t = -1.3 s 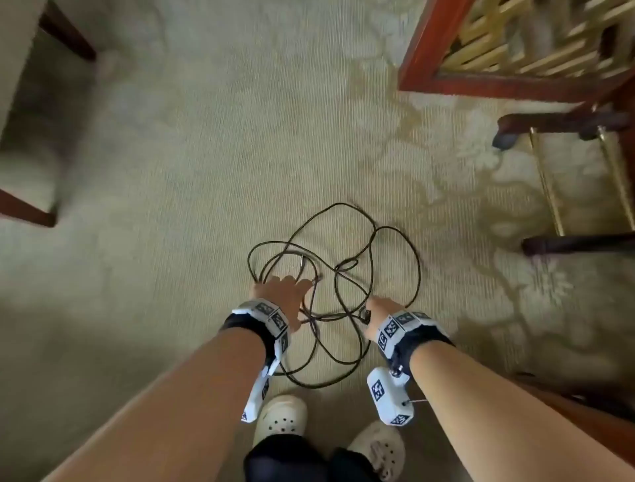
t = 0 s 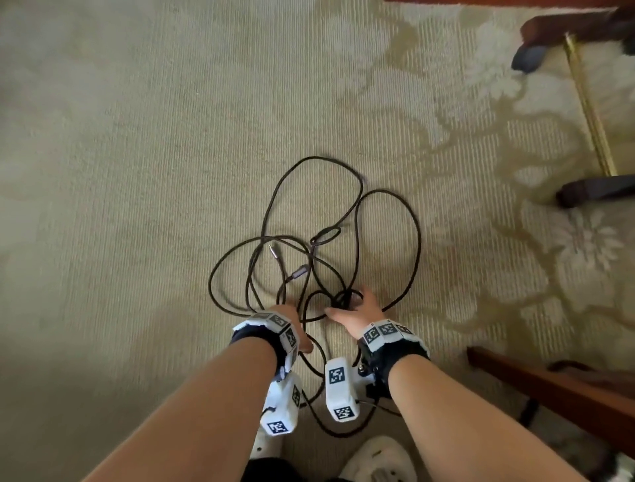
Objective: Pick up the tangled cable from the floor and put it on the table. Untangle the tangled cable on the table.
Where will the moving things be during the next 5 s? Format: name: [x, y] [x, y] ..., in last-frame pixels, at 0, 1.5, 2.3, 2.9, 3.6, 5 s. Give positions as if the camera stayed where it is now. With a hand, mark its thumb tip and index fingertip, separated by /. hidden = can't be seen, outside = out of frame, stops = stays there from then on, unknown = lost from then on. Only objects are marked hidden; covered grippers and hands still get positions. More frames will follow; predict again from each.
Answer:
long black cable: [317, 273] [414, 164] hidden hidden hidden hidden
left hand: [309, 347]/[290, 333] [401, 223]/[406, 222] unknown
right hand: [325, 310]/[363, 291] [371, 168]/[406, 193] unknown

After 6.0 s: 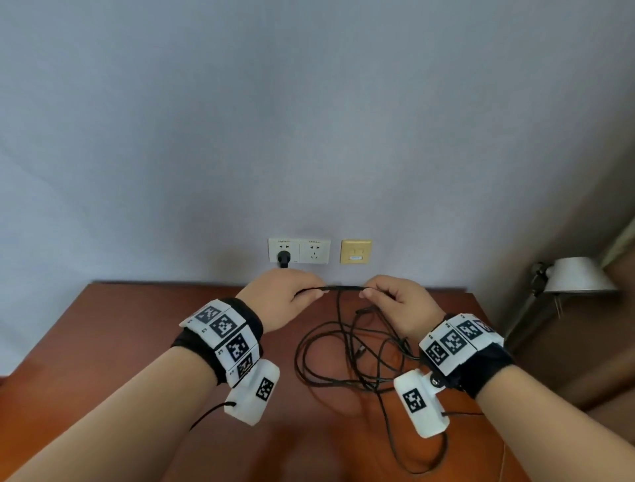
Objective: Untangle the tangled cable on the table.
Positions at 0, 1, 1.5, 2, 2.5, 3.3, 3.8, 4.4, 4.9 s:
long black cable: [357, 343] [348, 370] [354, 361] [350, 353] [351, 342] [352, 331] [342, 357] [356, 341] [355, 348]
left hand: [321, 287]/[326, 288] [314, 305]/[321, 305] [308, 315]/[310, 315] [324, 301]/[316, 310] [329, 287]/[321, 296] [280, 301]/[252, 307] [327, 293]/[319, 307] [299, 300]/[293, 308] [333, 308]/[326, 309]
right hand: [364, 291]/[361, 299] [342, 312]/[344, 319] [348, 319]/[344, 326] [349, 306]/[343, 312] [346, 295]/[344, 305] [363, 309]/[375, 325] [328, 302]/[330, 316] [352, 306]/[359, 318] [331, 299]/[335, 311]

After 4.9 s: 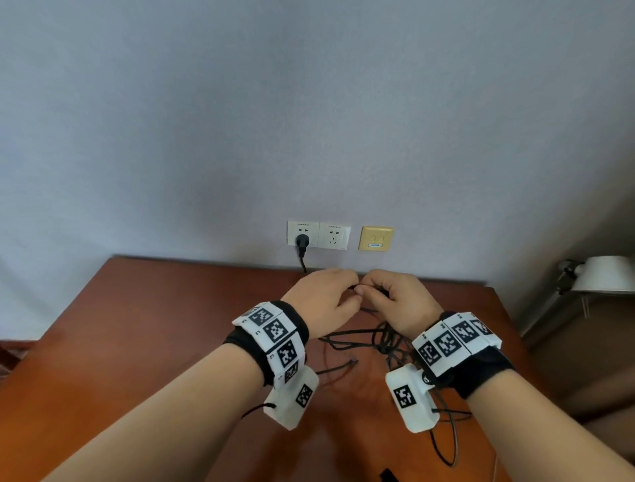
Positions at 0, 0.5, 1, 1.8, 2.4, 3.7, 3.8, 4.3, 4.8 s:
long black cable: [382, 338] [397, 338] [384, 343] [386, 347] [363, 351] [388, 343] [388, 342] [393, 346] [388, 347]
left hand: [359, 296]/[350, 296] [323, 275]/[307, 281] [359, 295]/[348, 297] [357, 290]/[352, 284] [324, 261]/[320, 270] [308, 261]/[316, 264] [296, 249]/[304, 251] [322, 239]/[330, 242] [331, 246]/[338, 249]
right hand: [357, 287]/[361, 299] [377, 289]/[394, 306] [358, 292]/[370, 304] [355, 283]/[362, 296] [376, 320]/[367, 308] [419, 272]/[417, 284] [438, 283]/[438, 296] [417, 318]/[416, 303] [384, 284]/[370, 279]

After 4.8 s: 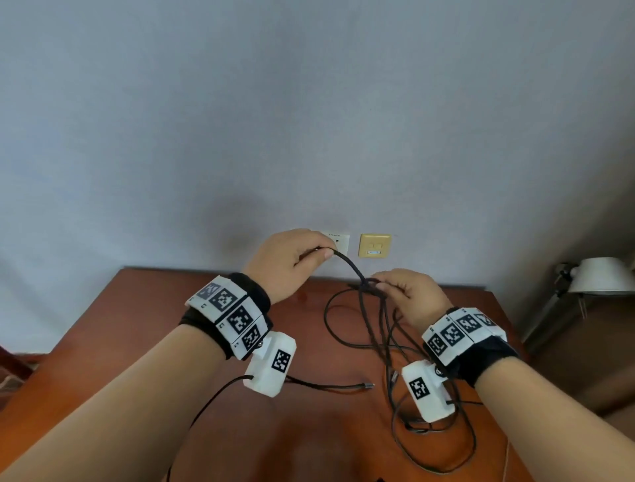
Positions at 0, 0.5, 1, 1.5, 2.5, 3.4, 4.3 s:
long black cable: [383, 343] [389, 336] [386, 338] [370, 336] [387, 337] stops
left hand: [327, 248]/[334, 251] [315, 240]/[320, 243] [323, 250]/[332, 255] [359, 255]/[346, 268] [327, 246]/[332, 247] [352, 273]/[341, 255] [339, 267]/[332, 289]
right hand: [379, 285]/[366, 281] [415, 322]/[413, 321] [387, 282]/[377, 290] [370, 276]/[352, 287] [391, 267]/[371, 276] [352, 266]/[352, 269] [356, 265]/[348, 262]

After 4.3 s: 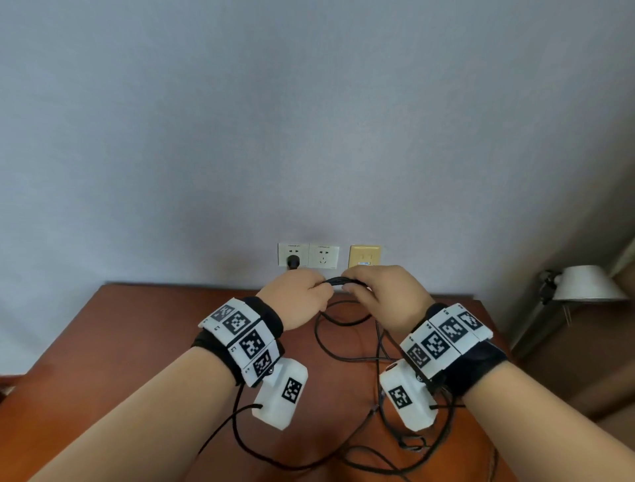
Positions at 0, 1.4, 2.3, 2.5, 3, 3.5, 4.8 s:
left hand: [329, 284]/[322, 307] [299, 252]/[287, 280] [331, 264]/[318, 291] [343, 272]/[333, 302] [311, 262]/[309, 294] [333, 268]/[325, 300] [290, 295]/[286, 306]
right hand: [346, 282]/[338, 278] [387, 295]/[384, 303] [391, 313]/[376, 301] [363, 294]/[355, 279] [395, 272]/[400, 280] [335, 289]/[328, 274] [446, 181]/[432, 188]

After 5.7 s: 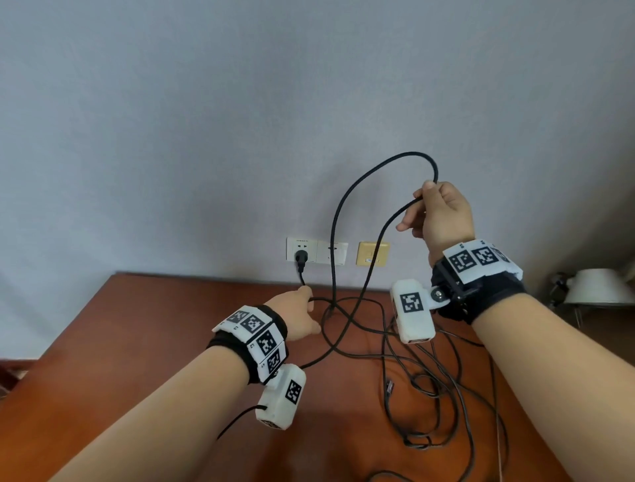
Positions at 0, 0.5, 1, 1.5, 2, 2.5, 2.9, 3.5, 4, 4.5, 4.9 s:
long black cable: [385, 343] [386, 342] [386, 351] [386, 354] [388, 356] [387, 358] [386, 360] [389, 360] [386, 357] stops
left hand: [320, 322]/[311, 304] [300, 293]/[289, 313] [329, 285]/[325, 298] [345, 261]/[346, 271] [335, 269]/[338, 266] [329, 265]/[326, 272] [348, 283]/[340, 290] [346, 294]/[308, 299] [358, 283]/[352, 284] [339, 270]/[330, 283] [338, 254]/[333, 267]
right hand: [430, 184]/[416, 197] [454, 187]/[436, 193] [379, 229]/[370, 226] [349, 267]/[349, 279] [361, 274]/[361, 286] [375, 277]/[375, 292] [355, 281]/[352, 291] [365, 290]/[377, 305] [362, 277]/[378, 297] [386, 276]/[387, 292] [366, 268]/[361, 279]

